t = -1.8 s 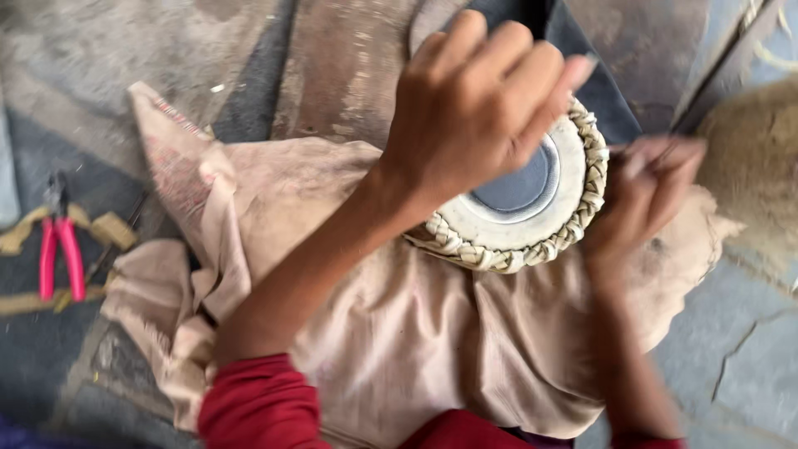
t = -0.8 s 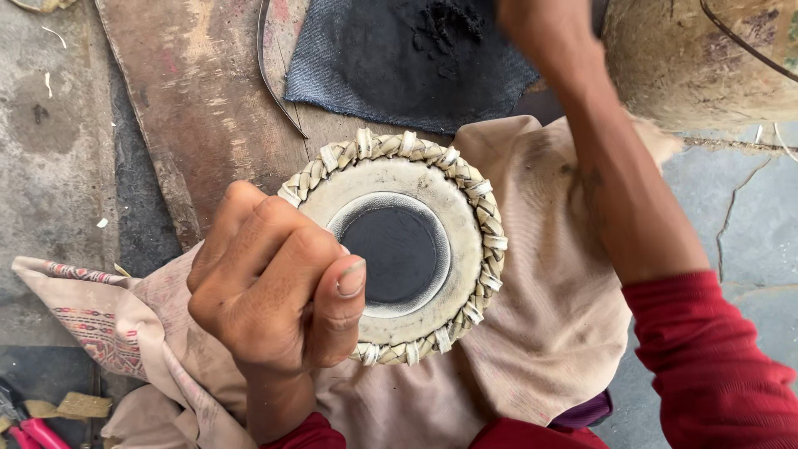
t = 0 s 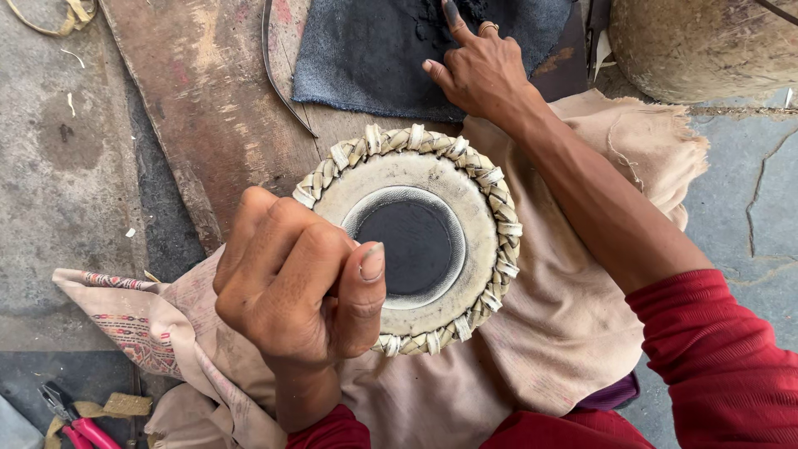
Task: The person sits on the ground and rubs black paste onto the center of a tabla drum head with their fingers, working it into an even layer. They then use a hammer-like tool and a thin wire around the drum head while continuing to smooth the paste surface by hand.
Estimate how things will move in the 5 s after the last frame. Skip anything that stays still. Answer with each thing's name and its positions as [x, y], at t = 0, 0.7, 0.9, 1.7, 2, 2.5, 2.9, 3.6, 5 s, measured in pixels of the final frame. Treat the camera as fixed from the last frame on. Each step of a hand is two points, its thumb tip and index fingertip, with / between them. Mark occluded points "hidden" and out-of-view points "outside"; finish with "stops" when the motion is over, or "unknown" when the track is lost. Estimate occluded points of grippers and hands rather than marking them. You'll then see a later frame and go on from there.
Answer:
tabla drum: [404, 242] [404, 242] [404, 242] [404, 242] [404, 242] [404, 242] [404, 242] [404, 242] [309, 239]
left hand: [373, 234]/[349, 255] [368, 235]/[347, 258] [367, 232]/[346, 255] [372, 237]/[344, 265] [369, 240]/[343, 271] [364, 238]/[337, 270] [359, 225]/[327, 263] [307, 213]/[315, 243] unknown
right hand: [427, 66]/[461, 74] [436, 92]/[472, 90] [441, 89]/[479, 90] [416, 64]/[460, 69] [408, 75]/[456, 82] [418, 94]/[471, 86] unknown

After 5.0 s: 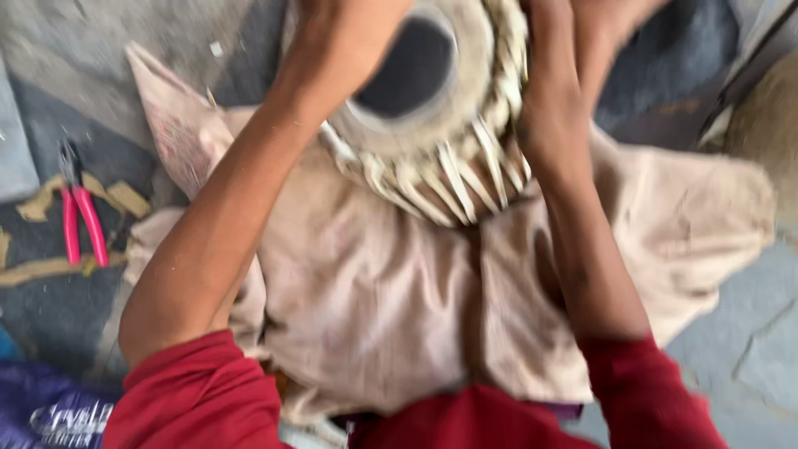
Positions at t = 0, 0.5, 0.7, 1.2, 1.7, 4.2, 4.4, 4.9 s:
tabla drum: [421, 100] [449, 88] [432, 88] [420, 95] [424, 107] [460, 100] [447, 100] [432, 116]

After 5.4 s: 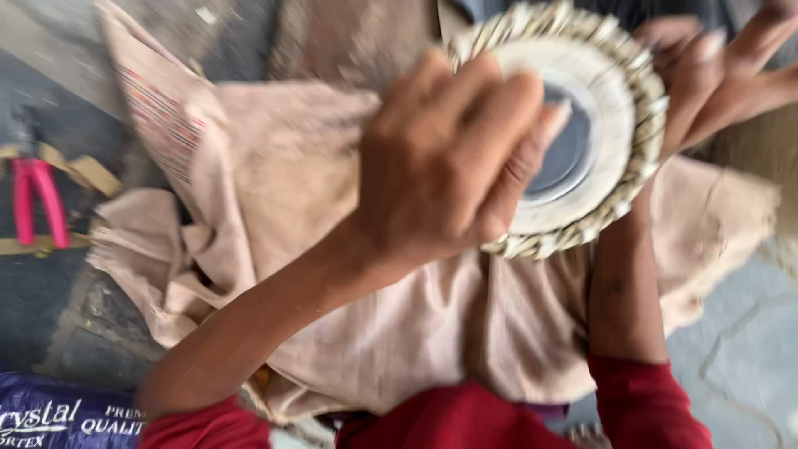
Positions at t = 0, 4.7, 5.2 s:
tabla drum: [551, 132] [499, 79] [495, 72]
right hand: [660, 23]/outside [623, 33]/[742, 1] [651, 44]/[741, 7]

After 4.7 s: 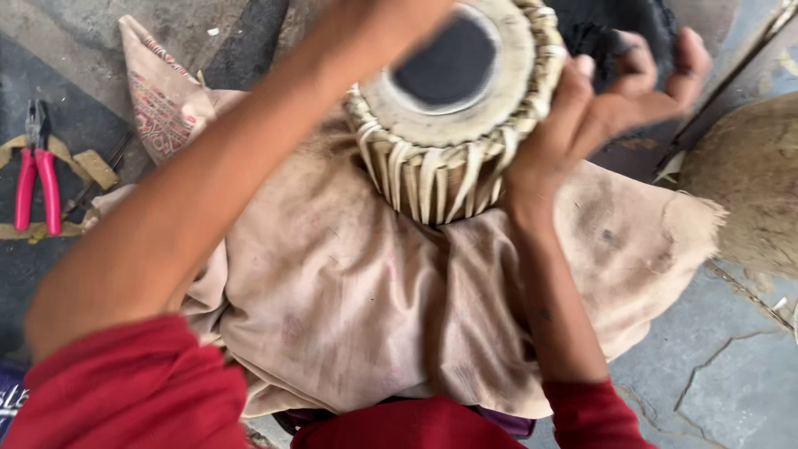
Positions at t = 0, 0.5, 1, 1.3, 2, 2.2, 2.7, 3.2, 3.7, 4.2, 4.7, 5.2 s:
tabla drum: [451, 97] [453, 93] [477, 146] [477, 146] [487, 166] [487, 167] [488, 168] [482, 169] [480, 170] [484, 173] stops
right hand: [569, 68]/[664, 47] [596, 80]/[672, 54] [644, 139]/[782, 138] [537, 209]/[566, 190] [506, 230]/[498, 216] [517, 226]/[513, 205] [534, 263]/[525, 216] [533, 246]/[552, 220] [540, 251]/[534, 250] [528, 236]/[529, 220] [510, 250]/[491, 240] [541, 257]/[545, 245]

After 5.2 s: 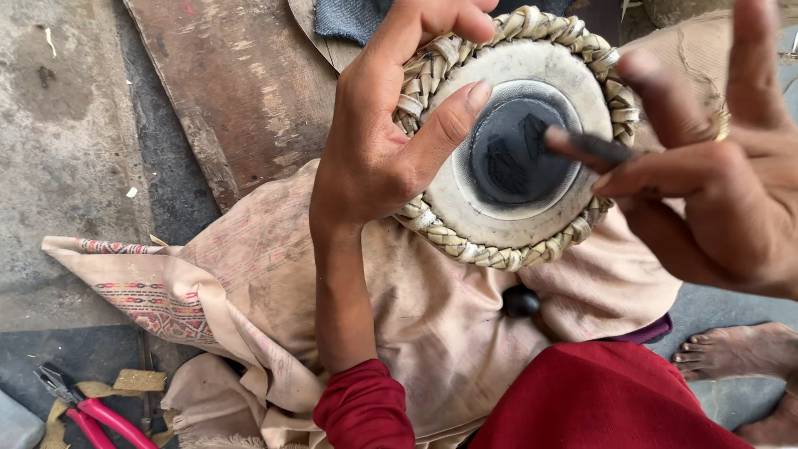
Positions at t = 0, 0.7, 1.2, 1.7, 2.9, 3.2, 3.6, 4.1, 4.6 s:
left hand: [484, 88]/[475, 44] [477, 89]/[471, 47] [479, 90]/[471, 49] [481, 105]/[470, 30] [480, 91]/[457, 47] [478, 99]/[454, 46] [469, 97]/[452, 43] [474, 95]/[455, 41] [452, 93]/[451, 44]
right hand: [611, 180]/[615, 170] [602, 177]/[586, 171] [606, 189]/[590, 141] [601, 206]/[572, 158] [597, 193]/[559, 169] [586, 180]/[552, 167] [593, 189]/[551, 161] [590, 185]/[547, 161] [578, 176]/[535, 148]

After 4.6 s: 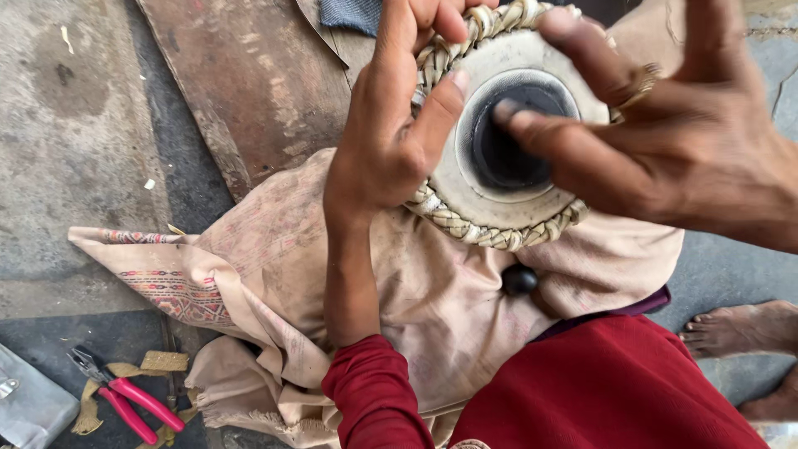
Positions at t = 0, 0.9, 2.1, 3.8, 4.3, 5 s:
tabla drum: [517, 125] [520, 128] [519, 129] [482, 129] [481, 128] [503, 135]
left hand: [454, 81]/[452, 34] [449, 52]/[446, 22] [441, 57]/[443, 32] [406, 73]/[393, 30] [404, 72]/[390, 29] [416, 113]/[413, 44]
right hand: [577, 159]/[535, 132] [580, 192]/[544, 175] [579, 180]/[562, 150] unknown

